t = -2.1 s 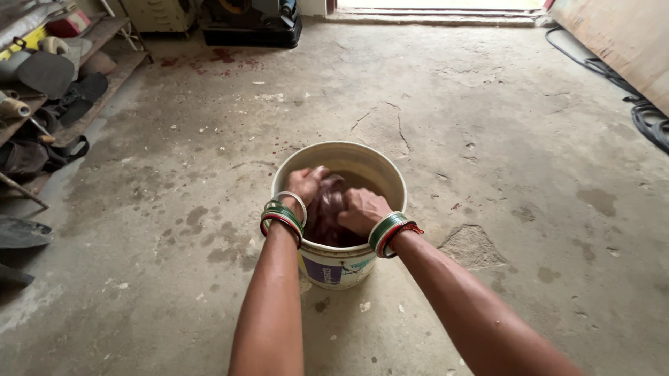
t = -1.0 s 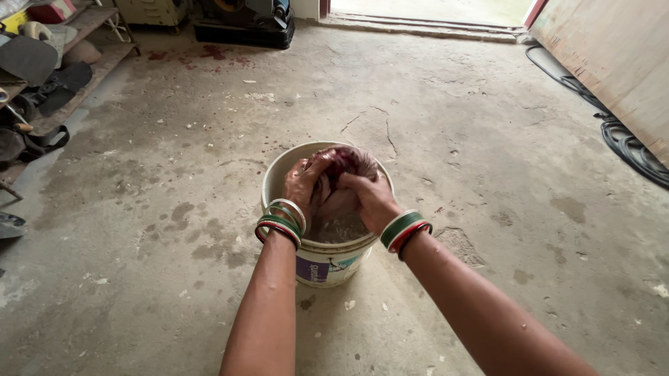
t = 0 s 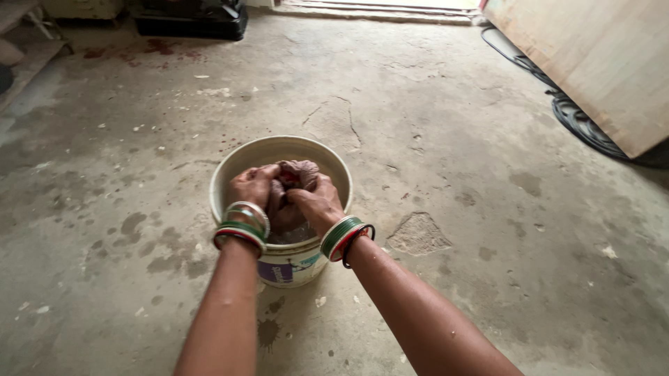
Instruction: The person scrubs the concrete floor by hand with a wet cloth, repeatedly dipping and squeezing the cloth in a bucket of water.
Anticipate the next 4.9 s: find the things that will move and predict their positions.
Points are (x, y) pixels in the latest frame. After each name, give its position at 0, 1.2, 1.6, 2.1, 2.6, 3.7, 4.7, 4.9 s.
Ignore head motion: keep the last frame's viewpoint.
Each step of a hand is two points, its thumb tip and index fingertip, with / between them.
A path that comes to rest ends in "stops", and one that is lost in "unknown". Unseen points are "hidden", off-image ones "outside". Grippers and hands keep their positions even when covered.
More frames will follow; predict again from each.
wet pink and red cloth: (291, 190) (618, 230) outside hidden hidden outside outside outside
left hand: (274, 169)/(272, 176) (607, 189)/(582, 186) outside outside unknown
right hand: (289, 191)/(290, 180) outside/(662, 208) outside unknown

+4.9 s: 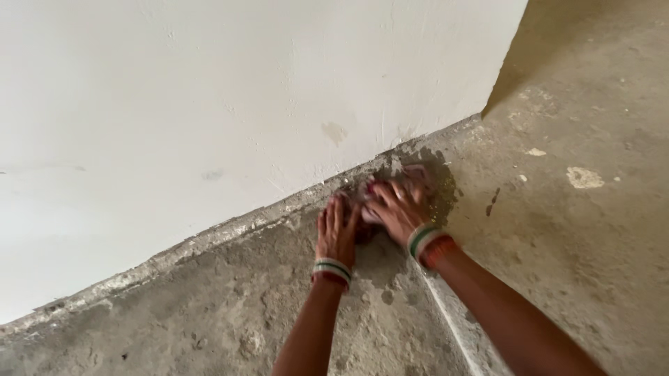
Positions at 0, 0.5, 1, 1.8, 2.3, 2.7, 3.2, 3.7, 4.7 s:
wet pink and red cloth: (368, 207) (379, 260) (383, 224) (404, 215) (454, 190) (444, 180) (468, 266) (534, 275) (462, 206)
left hand: (337, 236)/(359, 198) (374, 321)/(377, 284) (370, 253)/(379, 218) (380, 240)/(399, 205) (443, 200)/(454, 167) (438, 201)/(444, 161) (438, 298)/(470, 268) (484, 276)/(520, 266) (410, 230)/(440, 204)
right hand: (389, 211)/(366, 202) (401, 308)/(385, 292) (422, 259)/(392, 226) (442, 235)/(412, 206) (470, 215)/(462, 177) (458, 184)/(445, 164) (509, 300)/(490, 264) (518, 294)/(548, 263) (472, 228)/(459, 196)

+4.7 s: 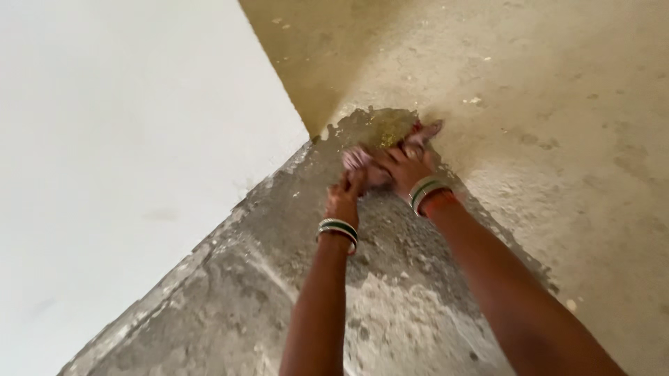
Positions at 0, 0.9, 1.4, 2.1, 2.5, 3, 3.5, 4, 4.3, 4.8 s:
wet pink and red cloth: (378, 163) (334, 201) (395, 279) (410, 177) (402, 227) (313, 285) (276, 291) (414, 286) (430, 341) (407, 243)
left hand: (344, 203)/(359, 169) (291, 235)/(306, 192) (349, 342)/(383, 302) (396, 205)/(412, 175) (386, 259)/(401, 233) (275, 314)/(296, 278) (229, 329)/(250, 278) (383, 329)/(382, 294) outside/(431, 354) (397, 271)/(402, 241)
right hand: (395, 180)/(372, 155) (353, 210)/(322, 191) (420, 316)/(396, 287) (428, 176)/(411, 166) (434, 246)/(415, 219) (338, 289)/(322, 274) (320, 284)/(279, 264) (440, 285)/(408, 272) outside/(455, 353) (433, 243)/(412, 229)

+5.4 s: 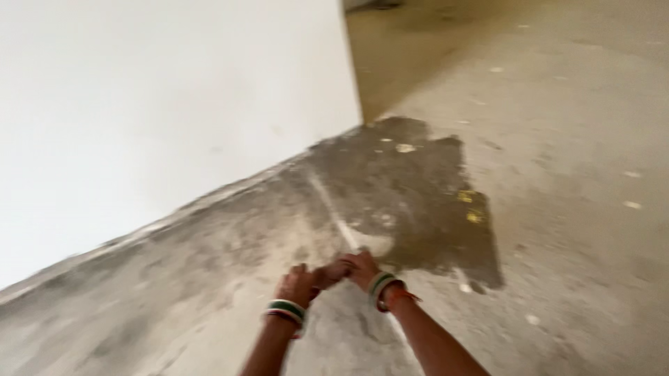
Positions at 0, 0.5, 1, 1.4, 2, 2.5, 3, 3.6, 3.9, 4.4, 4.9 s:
wet pink and red cloth: (330, 274) outside hidden hidden hidden hidden hidden hidden hidden hidden hidden
left hand: (315, 290)/(316, 273) outside unknown
right hand: (345, 272)/(339, 265) (93, 369)/(72, 369) unknown

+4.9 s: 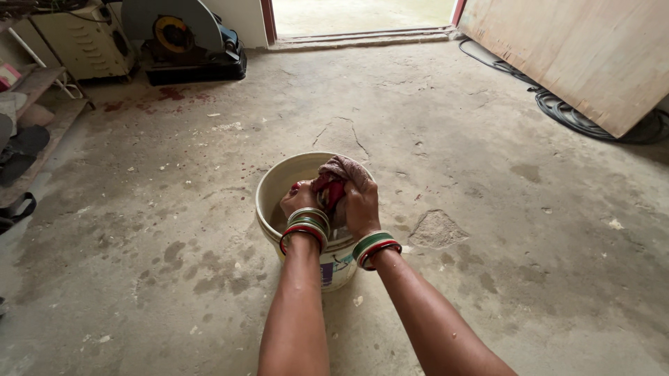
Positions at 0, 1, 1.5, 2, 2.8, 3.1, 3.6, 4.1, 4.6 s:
wet pink and red cloth: (334, 186) (352, 178) outside outside hidden hidden hidden hidden hidden
left hand: (309, 180)/(312, 177) (297, 145)/(315, 155) (581, 212)/(572, 193) outside unknown
right hand: (346, 185)/(333, 163) (392, 167)/(383, 151) outside outside unknown

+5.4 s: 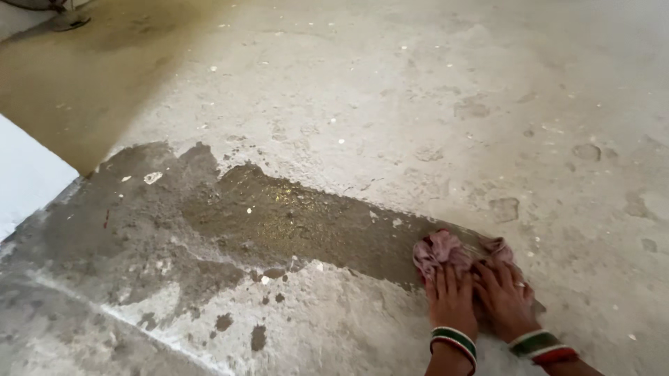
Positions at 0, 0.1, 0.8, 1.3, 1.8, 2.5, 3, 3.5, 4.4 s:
wet pink and red cloth: (456, 257) (438, 250) (253, 277) (455, 277) (294, 242) (388, 291) (240, 276) (228, 280) (199, 286)
left hand: (471, 296)/(465, 271) (446, 281)/(437, 257) (261, 315)/(254, 289) (480, 319)/(464, 301) (293, 271)/(288, 252) (417, 329)/(403, 308) (239, 308)/(223, 282) (252, 334)/(219, 306) (233, 321)/(212, 294)
right hand: (475, 288)/(477, 264) (449, 275)/(452, 254) (267, 305)/(263, 293) (491, 321)/(481, 295) (303, 268)/(298, 251) (415, 328)/(403, 302) (242, 294)/(216, 280) (227, 290)/(226, 260) (242, 317)/(203, 285)

